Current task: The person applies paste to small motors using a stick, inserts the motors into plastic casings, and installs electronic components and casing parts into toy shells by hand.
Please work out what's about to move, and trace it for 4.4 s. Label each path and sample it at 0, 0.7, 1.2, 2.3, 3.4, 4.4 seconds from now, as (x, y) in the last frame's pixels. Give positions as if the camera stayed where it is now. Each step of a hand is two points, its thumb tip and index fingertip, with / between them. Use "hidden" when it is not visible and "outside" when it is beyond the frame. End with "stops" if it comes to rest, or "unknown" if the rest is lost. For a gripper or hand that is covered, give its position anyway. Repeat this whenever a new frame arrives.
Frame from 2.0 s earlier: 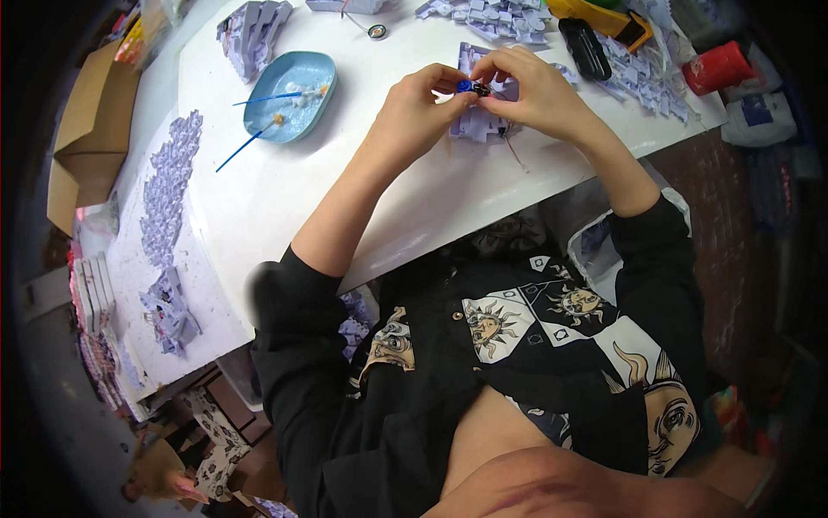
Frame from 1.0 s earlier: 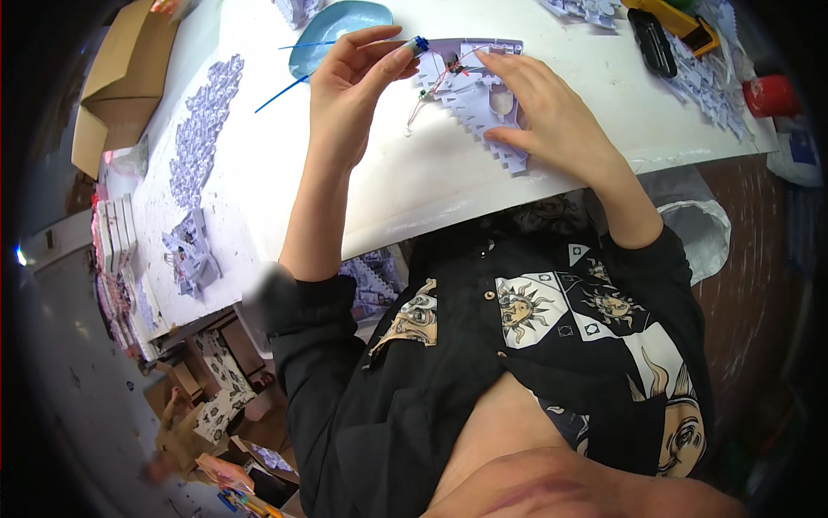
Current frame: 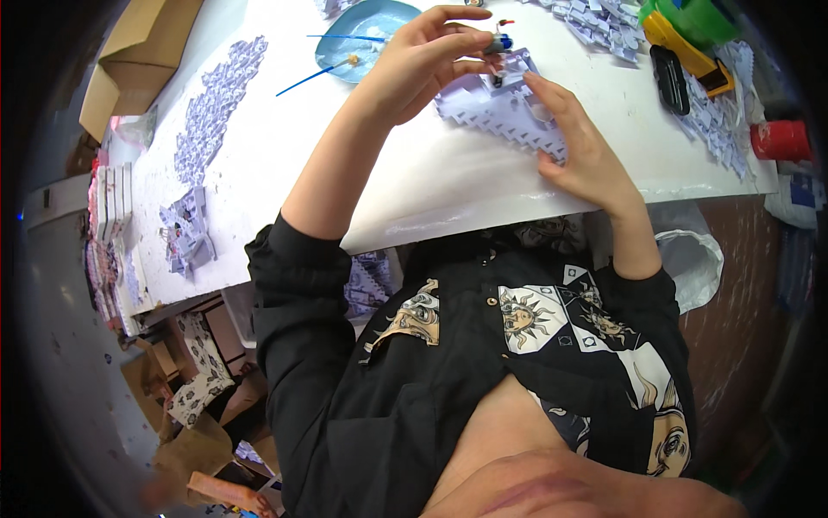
lavender triangular toy shell with wiring: (505, 104) (556, 86) stops
small silver motor with blue cap: (498, 43) (446, 90) (448, 112) (498, 133) (463, 159) (461, 157)
blue paste applicator stick: (314, 76) (314, 76) (314, 76) (314, 76) (314, 76) (338, 55)
left hand: (474, 29)/(485, 20) (427, 80)/(432, 80) (432, 108)/(432, 107) (226, 137)/(215, 132) (456, 176)/(443, 153) (323, 45)/(323, 52)
right hand: (546, 146)/(528, 79) (457, 105)/(459, 70) (461, 124)/(448, 99) (516, 145)/(501, 124) (481, 167)/(476, 153) (477, 164)/(475, 157)

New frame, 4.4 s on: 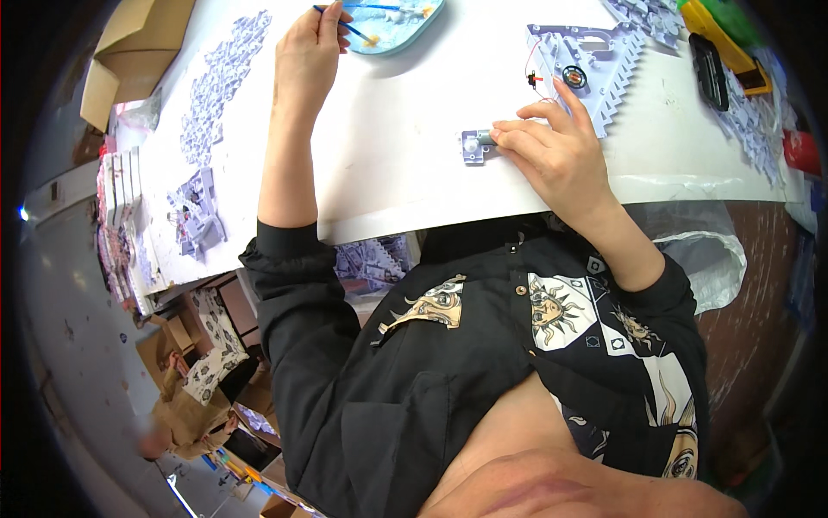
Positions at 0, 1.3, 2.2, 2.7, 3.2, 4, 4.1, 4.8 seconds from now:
blue paste applicator stick: (347, 26) (442, 149) (462, 161) (460, 163) (465, 176) (354, 65) (313, 27) (335, 35)
left hand: (330, 17)/(331, 24) (439, 140)/(438, 150) (468, 186)/(473, 174) (464, 207)/(469, 197) (459, 219)/(477, 208) (322, 72)/(337, 75) (274, 30)/(308, 22) (324, 151)/(284, 130)
right hand: (505, 145)/(502, 138) (507, 146)/(514, 141) (506, 142)/(510, 144) (497, 146)/(498, 134) (496, 145)/(497, 133) (502, 143)/(501, 130) (493, 144)/(492, 130) (671, 14)/(674, 1)

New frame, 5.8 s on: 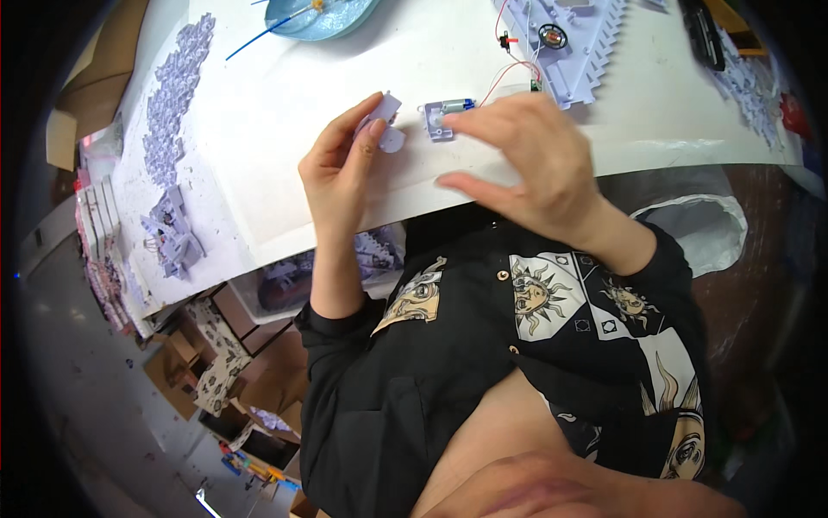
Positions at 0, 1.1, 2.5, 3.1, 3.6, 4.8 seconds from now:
lavender triangular toy shell with wiring: (569, 36) (569, 36) (569, 36) (548, 22) (533, 39) (544, 24)
small silver motor with blue cap: (455, 106) (438, 113) (426, 93) (482, 13) outside hidden
small lavender motor casing base: (439, 122) (424, 127) (422, 101) (481, 15) outside hidden
small lavender motor casing cover: (383, 122) (402, 120) (418, 97) (469, 3) outside hidden
left hand: (378, 123)/(375, 99) (399, 158)/(389, 120) (419, 112)/(416, 82) (465, 21)/outside outside (506, 97)/(508, 72)
right hand: (462, 168)/(458, 125) (495, 114)/(502, 117) (453, 84)/(450, 75) (538, 64)/(543, 19) (532, 16)/outside (569, 67)/(563, 9)

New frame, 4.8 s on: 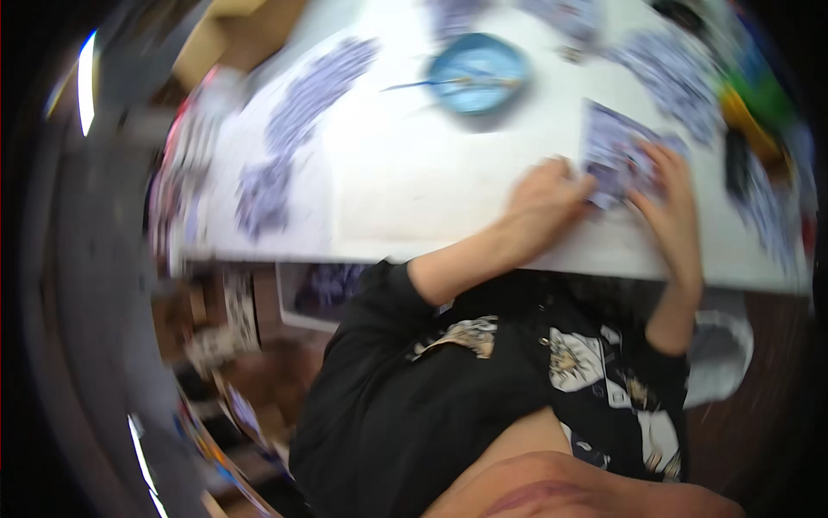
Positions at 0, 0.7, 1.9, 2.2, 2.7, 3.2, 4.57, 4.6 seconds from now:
lavender triangular toy shell with wiring: (624, 153) (273, 192) (328, 185) (328, 185) (328, 185) (328, 185) (389, 184) (390, 182)
lavender triangular toy shell with wiring: (264, 197) (264, 197) (262, 195) (246, 200) (239, 202) (259, 187) stops
left hand: (579, 206)/(586, 186) (288, 234)/(278, 225) (290, 199)/(279, 205) (278, 202)/(268, 207) (264, 207)/(254, 210) (296, 199)/(278, 196) (357, 230)/(349, 208) (365, 235)/(355, 214)
right hand: (633, 193)/(639, 142) (687, 181)/(686, 158) (587, 227)/(576, 208) (585, 227)/(576, 208) (584, 228)/(576, 208) (579, 228)/(570, 210) stops

